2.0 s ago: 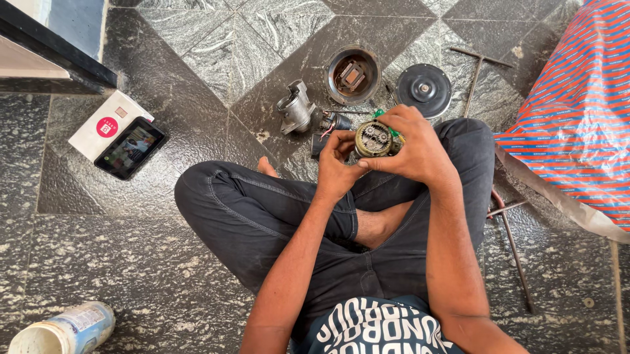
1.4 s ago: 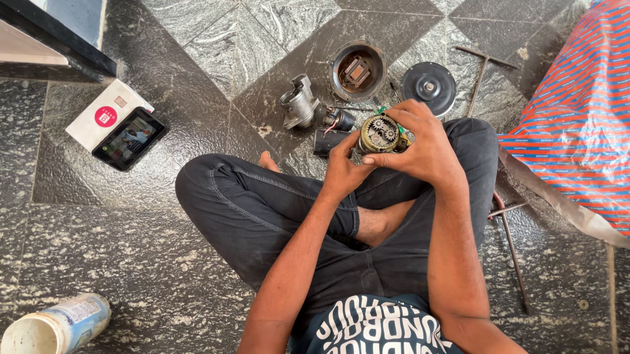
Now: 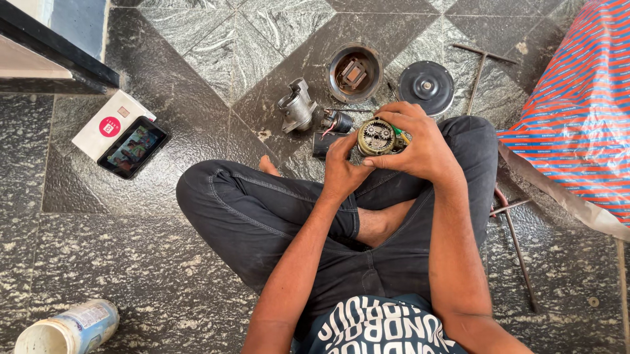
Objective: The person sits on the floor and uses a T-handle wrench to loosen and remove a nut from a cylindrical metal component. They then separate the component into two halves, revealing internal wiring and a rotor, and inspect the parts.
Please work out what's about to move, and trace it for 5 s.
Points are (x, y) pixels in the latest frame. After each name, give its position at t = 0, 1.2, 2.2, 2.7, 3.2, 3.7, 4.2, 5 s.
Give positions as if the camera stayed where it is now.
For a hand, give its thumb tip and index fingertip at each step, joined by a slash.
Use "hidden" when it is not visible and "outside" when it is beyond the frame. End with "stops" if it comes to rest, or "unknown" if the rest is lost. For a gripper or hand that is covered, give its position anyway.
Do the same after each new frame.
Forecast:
starter drive shaft with planetary gear ring: (376, 138) (372, 144) (370, 145) (369, 146) (369, 147) (368, 138) (337, 125) (358, 141)
left hand: (379, 158)/(366, 129) (372, 158)/(361, 128) (372, 161)/(360, 131) (373, 163)/(361, 132) (373, 161)/(362, 133) (376, 161)/(367, 137) (357, 145)/(353, 134) (331, 137)/(353, 132)
right hand: (368, 166)/(377, 117) (367, 173)/(372, 123) (366, 174)/(369, 125) (367, 175)/(370, 123) (366, 173)/(370, 125) (362, 165)/(374, 119) (368, 163)/(367, 138) (367, 171)/(354, 166)

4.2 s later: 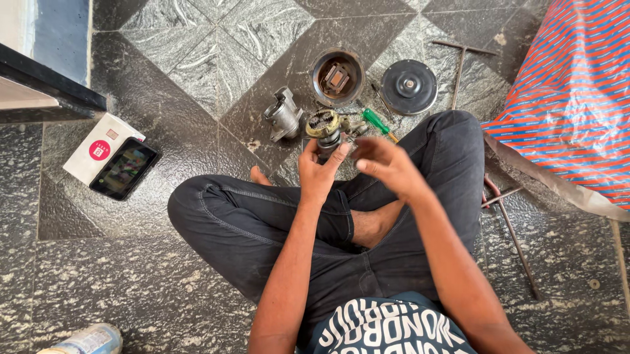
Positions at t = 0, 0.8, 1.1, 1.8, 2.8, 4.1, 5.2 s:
starter drive shaft with planetary gear ring: (325, 130) (347, 144) (340, 150) (333, 150) (342, 148) (336, 143) (337, 142)
left hand: (346, 148)/(341, 137) (320, 142)/(342, 135) (332, 146)/(338, 132) (323, 143)/(330, 134) (333, 142)/(338, 133) (318, 137)/(329, 134) (346, 150)/(337, 123)
right hand: (358, 164)/(356, 140) (358, 173)/(346, 168) (353, 177)/(342, 176) (349, 177)/(337, 177) (348, 177)/(343, 165) (345, 165)/(353, 164) (354, 151)/(338, 168)

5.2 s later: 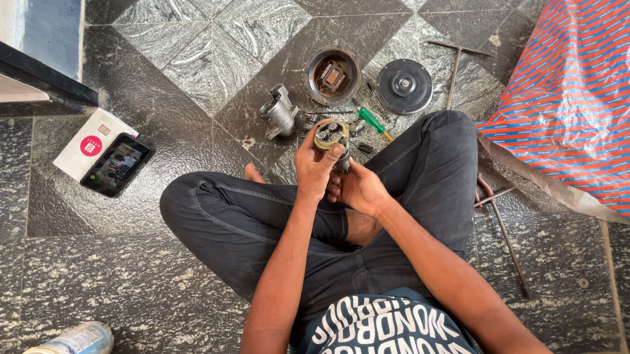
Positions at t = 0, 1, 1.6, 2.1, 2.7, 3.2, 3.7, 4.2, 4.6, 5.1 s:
starter drive shaft with planetary gear ring: (333, 141) (278, 75) (283, 57) (287, 76) (288, 80) (282, 79) stops
left hand: (341, 148)/(333, 122) (294, 70)/(280, 59) (304, 58)/(279, 41) (305, 82)/(282, 54) (301, 85)/(284, 61) (277, 125)/(263, 119) (294, 116)/(266, 111) (289, 115)/(262, 115) (262, 106)/(256, 115) (262, 112)/(232, 110)
right hand: (349, 150)/(333, 166) (389, 140)/(383, 146) (387, 150)/(376, 159) (381, 154)/(373, 160) (376, 155)/(370, 157) (341, 162)/(343, 140) (328, 173)/(333, 132) (334, 158)/(336, 134) (360, 125)/(363, 138) (361, 122)/(367, 120)

